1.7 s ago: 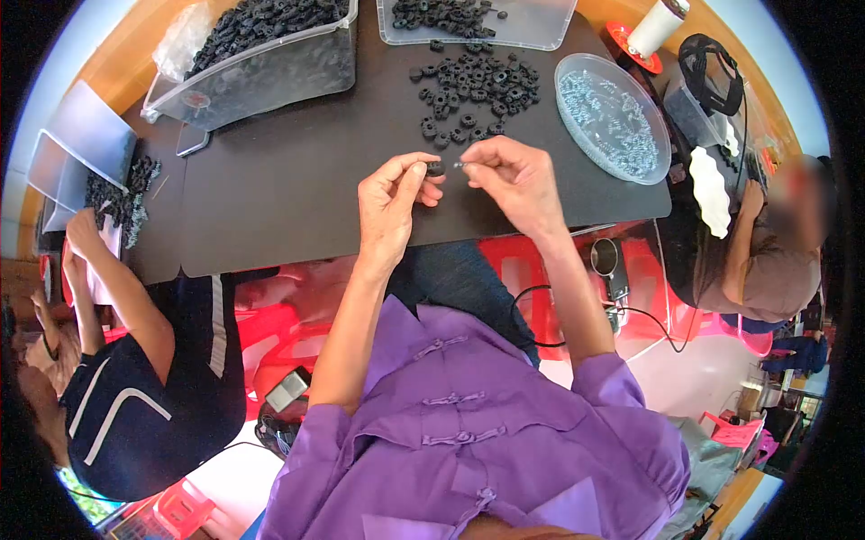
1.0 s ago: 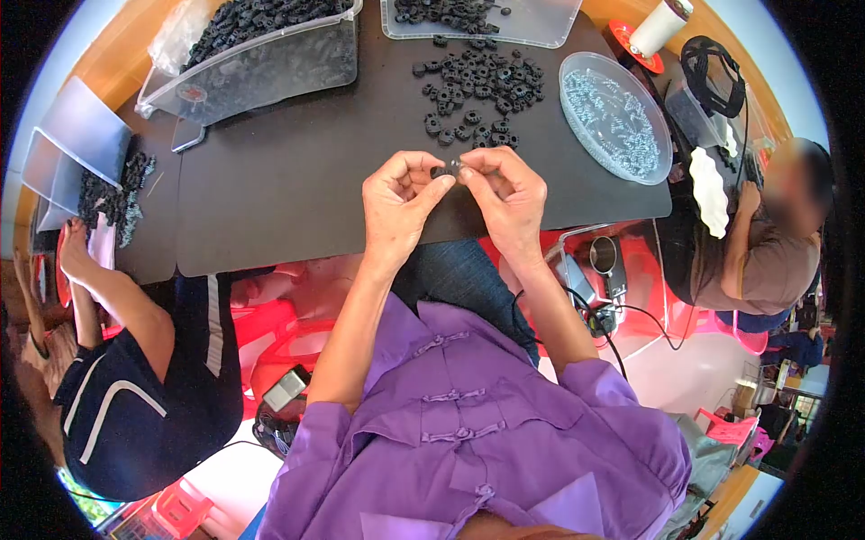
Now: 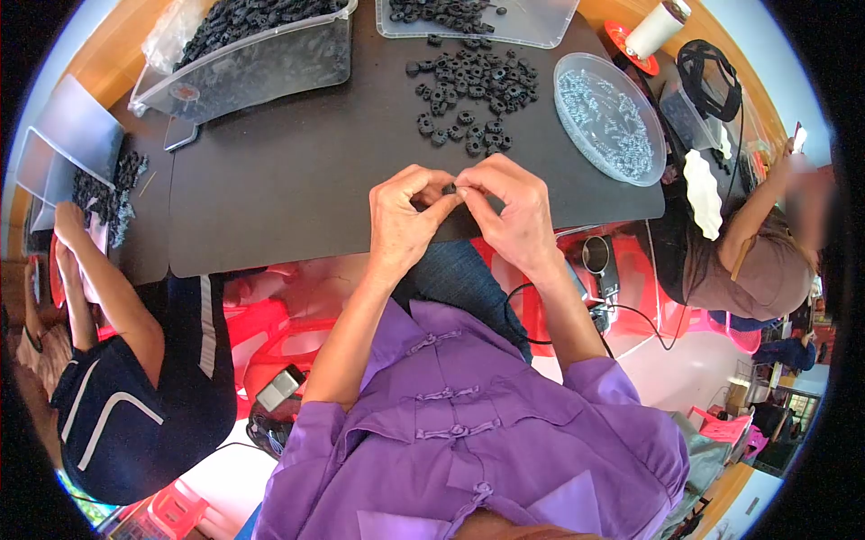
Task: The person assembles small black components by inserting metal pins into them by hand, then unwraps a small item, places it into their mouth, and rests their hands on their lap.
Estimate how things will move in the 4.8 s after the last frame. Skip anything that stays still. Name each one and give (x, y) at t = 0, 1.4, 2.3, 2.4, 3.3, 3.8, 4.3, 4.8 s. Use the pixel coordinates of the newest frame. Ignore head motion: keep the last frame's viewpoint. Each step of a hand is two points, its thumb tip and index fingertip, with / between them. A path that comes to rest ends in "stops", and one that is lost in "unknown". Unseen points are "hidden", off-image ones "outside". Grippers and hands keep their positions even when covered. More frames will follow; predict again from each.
small black plastic cap: hidden (474, 137) (456, 182) (456, 184) hidden hidden hidden hidden
left hand: (456, 196)/(449, 183) (449, 182)/(448, 164) (450, 193)/(451, 181) stops
right hand: (469, 189)/(467, 178) (484, 134)/(476, 126) (469, 175)/(462, 166) (470, 179)/(463, 171) (461, 201)/(453, 185) (456, 205)/(459, 167) stops

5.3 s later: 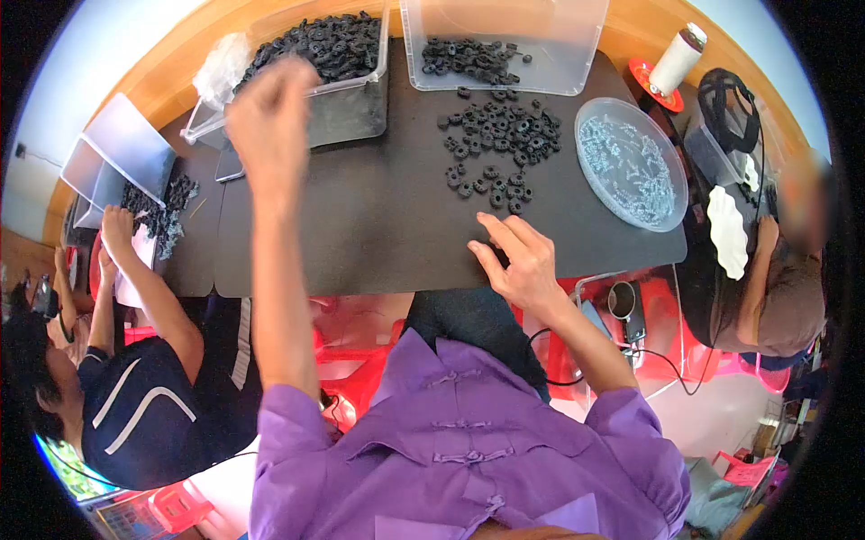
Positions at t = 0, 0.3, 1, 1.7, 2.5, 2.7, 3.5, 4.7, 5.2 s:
black plastic ring component: (453, 181) (453, 181) (451, 174) (441, 210) (449, 225) (448, 223) (447, 221) (456, 228) (456, 226)
left hand: (305, 71)/(305, 71) (369, 75)/(364, 54) (456, 187)/(450, 162) (441, 221)/(442, 201) (451, 234)/(449, 216) (451, 232)/(448, 213) (450, 230)/(446, 217) (458, 236)/(456, 225) (455, 233)/(453, 222)
right hand: (474, 247)/(484, 218) (484, 242)/(491, 236) (481, 243)/(494, 245) (480, 243)/(485, 240) (626, 178)/(633, 171) (628, 171)/(635, 167) (567, 175)/(563, 166) (492, 196)/(491, 190) (467, 167)/(471, 162)

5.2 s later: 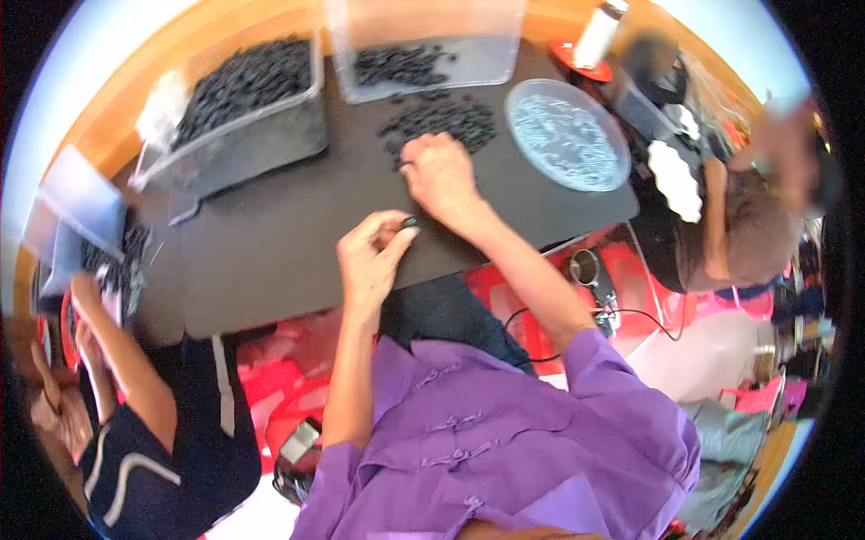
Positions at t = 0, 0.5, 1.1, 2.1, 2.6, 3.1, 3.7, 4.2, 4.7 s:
black plastic ring component: (409, 223) (408, 225) (409, 223) (413, 234) (416, 219) (406, 219) (408, 222) (421, 232) (422, 238)
small black plastic cap: hidden hidden hidden hidden hidden (464, 191) (453, 203) (435, 227) (428, 237)
right hand: (410, 167)/(413, 161) (461, 209)/(469, 202) (468, 209)/(475, 205) (476, 196)/(486, 189) (485, 196)/(490, 196) (464, 190)/(468, 186) (460, 199)/(460, 192) (441, 231)/(439, 218) (442, 234)/(434, 228)

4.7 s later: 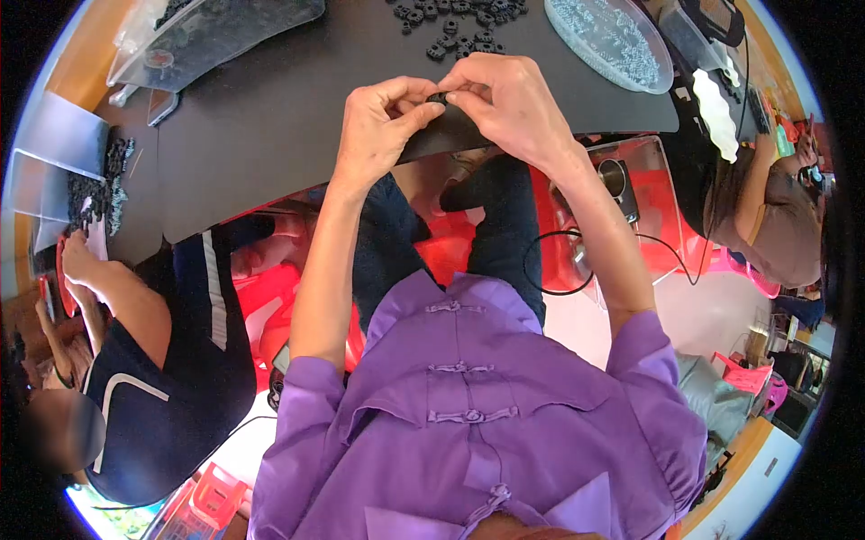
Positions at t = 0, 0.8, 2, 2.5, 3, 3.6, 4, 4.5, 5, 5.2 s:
black plastic ring component: (437, 99) (430, 91) (436, 89) (318, 4) outside hidden hidden hidden hidden hidden
left hand: (437, 105)/(433, 92) (431, 96)/(432, 83) (431, 97)/(427, 87) (427, 95)/(426, 94) outside (354, 128)/(348, 113) (364, 130)/(355, 121) (365, 133)/(359, 126) (371, 134)/(368, 134) (371, 132)/(367, 130)
right hand: (463, 92)/(453, 85) (452, 86)/(446, 84) (440, 108)/(446, 79) (432, 108)/(436, 79) (463, 92)/(474, 58) (579, 118)/(567, 104) (576, 199)/(569, 188) (584, 225)/(579, 214) (589, 272)/(585, 260) (587, 277)/(584, 266)

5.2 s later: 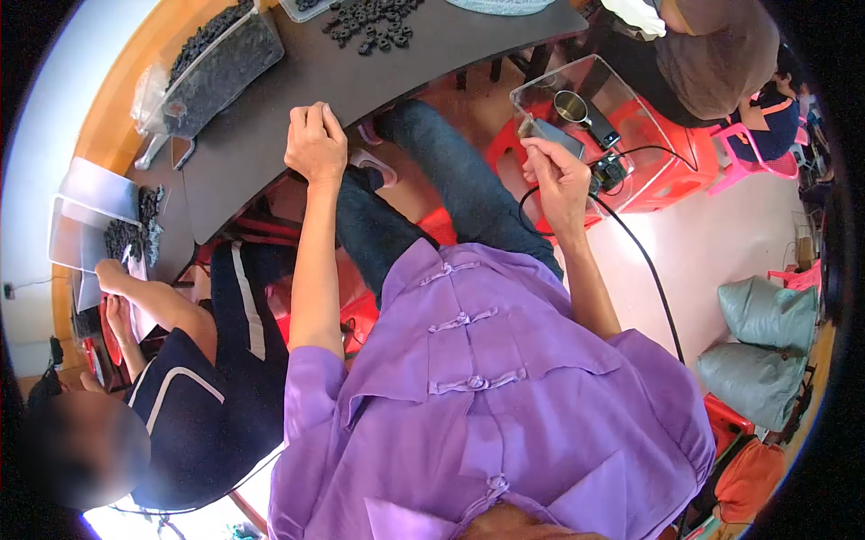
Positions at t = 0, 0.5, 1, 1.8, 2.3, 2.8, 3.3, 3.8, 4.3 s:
left hand: (326, 106)/(324, 107) (326, 106)/(325, 107) (325, 107)/(324, 107) (324, 108)/(320, 103) (324, 113)/(319, 104) (308, 107)/(305, 102) (344, 285)/(342, 290) (380, 302)/(374, 303) (387, 276)/(386, 266)
right hand: (532, 148)/(525, 140) (521, 162)/(514, 154) (495, 154)/(490, 147) (425, 45)/(414, 36) (405, 28)/(399, 38) (406, 41)/(397, 42) stops

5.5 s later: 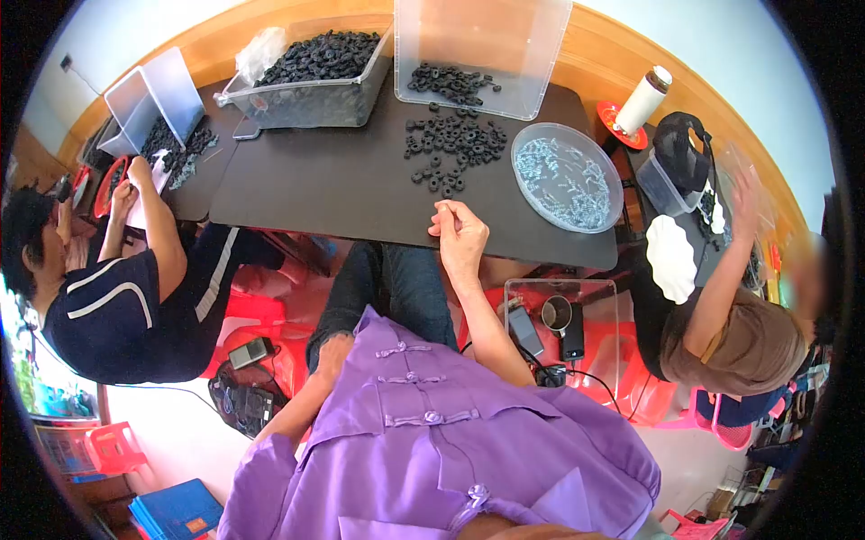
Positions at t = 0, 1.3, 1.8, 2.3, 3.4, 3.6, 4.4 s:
small wrapped candy: hidden hidden hidden (311, 277) (335, 270) (339, 271) hidden
left hand: (355, 347)/(348, 344) (347, 370)/(343, 368) (310, 373)/(319, 362) (305, 285)/(310, 267) (332, 271)/(334, 265) (335, 269)/(337, 264) (345, 303)/(345, 300)
right hand: (443, 204)/(436, 204) (445, 202)/(437, 204) (443, 205)/(435, 205) (375, 243)/(369, 239) (340, 262)/(338, 258) (347, 268)/(344, 265) (352, 301)/(359, 303)

